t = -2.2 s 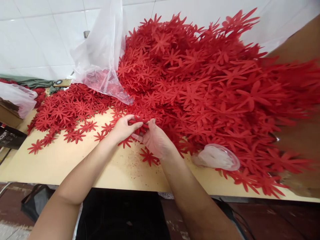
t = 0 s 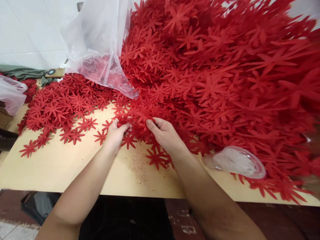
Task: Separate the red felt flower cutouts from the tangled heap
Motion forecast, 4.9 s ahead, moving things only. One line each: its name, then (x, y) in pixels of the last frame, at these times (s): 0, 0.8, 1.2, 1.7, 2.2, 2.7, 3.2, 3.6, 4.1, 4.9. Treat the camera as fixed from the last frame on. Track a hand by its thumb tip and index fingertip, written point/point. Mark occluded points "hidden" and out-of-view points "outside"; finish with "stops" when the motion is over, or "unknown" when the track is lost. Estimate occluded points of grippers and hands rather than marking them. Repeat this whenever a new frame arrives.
bunch of red felt flower cutouts: (138, 123) (137, 122) (139, 122) (135, 120) (136, 118) (141, 120) (144, 117) (139, 118) (137, 115) (140, 120)
left hand: (131, 123)/(128, 120) (132, 119)/(126, 115) (137, 121)/(133, 117) (128, 115)/(127, 120) (137, 122)/(133, 118) (139, 125)/(136, 121) (131, 120)/(133, 118) (136, 124)/(135, 120) (141, 122)/(137, 126) (140, 126)/(141, 130)
right hand: (143, 121)/(147, 129) (149, 119)/(151, 128) (143, 125)/(145, 128) (143, 128)/(145, 130) (139, 122)/(137, 117) (147, 113)/(154, 114) (154, 109)/(161, 111) (142, 118)/(147, 105) (137, 119)/(136, 125) (155, 102)/(162, 93)

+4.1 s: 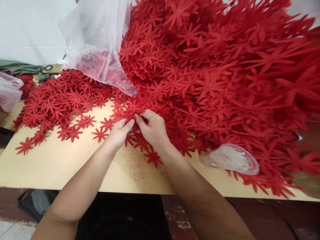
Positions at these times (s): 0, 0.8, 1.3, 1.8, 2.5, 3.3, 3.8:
left hand: (139, 119)/(136, 124) (139, 124)/(139, 127) (140, 123)/(138, 124) (131, 119)/(130, 119) (131, 116)/(126, 119) (129, 117)/(127, 118) (133, 119)/(128, 120)
right hand: (136, 116)/(135, 122) (154, 99)/(161, 91) (137, 115)/(141, 120) (137, 122)/(142, 118) (147, 110)/(147, 105) (151, 107)/(160, 119) (159, 104)/(163, 110)

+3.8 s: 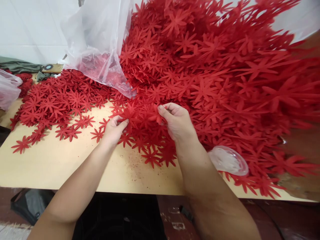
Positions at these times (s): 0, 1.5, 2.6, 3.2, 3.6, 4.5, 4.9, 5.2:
left hand: (132, 120)/(127, 121) (129, 119)/(127, 118) (136, 122)/(133, 122) (134, 123)/(131, 122) (137, 121)/(133, 125) (134, 125)/(133, 126) (134, 125)/(135, 124) (136, 122)/(132, 128)
right hand: (157, 106)/(161, 112) (151, 108)/(153, 113) (136, 117)/(139, 113) (141, 114)/(141, 115) (150, 108)/(161, 98) (157, 103)/(159, 109) (135, 123)/(135, 120) (137, 121)/(139, 123)

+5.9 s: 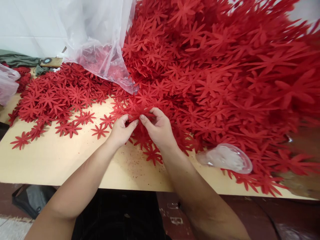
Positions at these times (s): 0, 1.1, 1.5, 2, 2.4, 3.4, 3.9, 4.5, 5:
bunch of red felt flower cutouts: (137, 115) (142, 116) (144, 122) (140, 120) (139, 115) (137, 115) (137, 118) (142, 115) (143, 116)
left hand: (139, 121)/(139, 119) (144, 123)/(140, 125) (143, 123)/(138, 125) (146, 121)/(139, 122) (140, 119)/(139, 119) (130, 115)/(130, 118) (138, 117)/(134, 118) (143, 118)/(141, 121) (141, 118)/(137, 115)
right hand: (139, 116)/(143, 113) (146, 108)/(149, 119) (161, 104)/(163, 110) (141, 115)/(148, 120) (145, 115)/(149, 119) (143, 120)/(146, 115) (155, 110)/(158, 100) (143, 115)/(151, 121) (155, 112)/(160, 116)

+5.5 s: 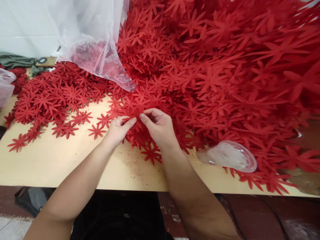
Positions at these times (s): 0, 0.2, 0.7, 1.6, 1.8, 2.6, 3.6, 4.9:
bunch of red felt flower cutouts: (137, 115) (139, 112) (135, 115) (135, 116) (138, 115) (138, 111) (137, 111) (149, 99)
single red felt flower cutout: hidden hidden hidden hidden hidden (125, 150) (125, 150) (101, 108)
left hand: (141, 118)/(138, 120) (137, 115)/(136, 119) (141, 121)/(139, 121) (135, 112)/(131, 122) (131, 112)/(127, 118) (137, 115)/(132, 118) (138, 118)/(133, 117) (110, 101)/(106, 110)
right hand: (136, 116)/(139, 117) (153, 107)/(155, 111) (135, 116)/(135, 116) (134, 122)/(134, 120) (147, 113)/(149, 113) (143, 113)/(147, 121) (141, 115)/(145, 122) (163, 99)/(161, 96)

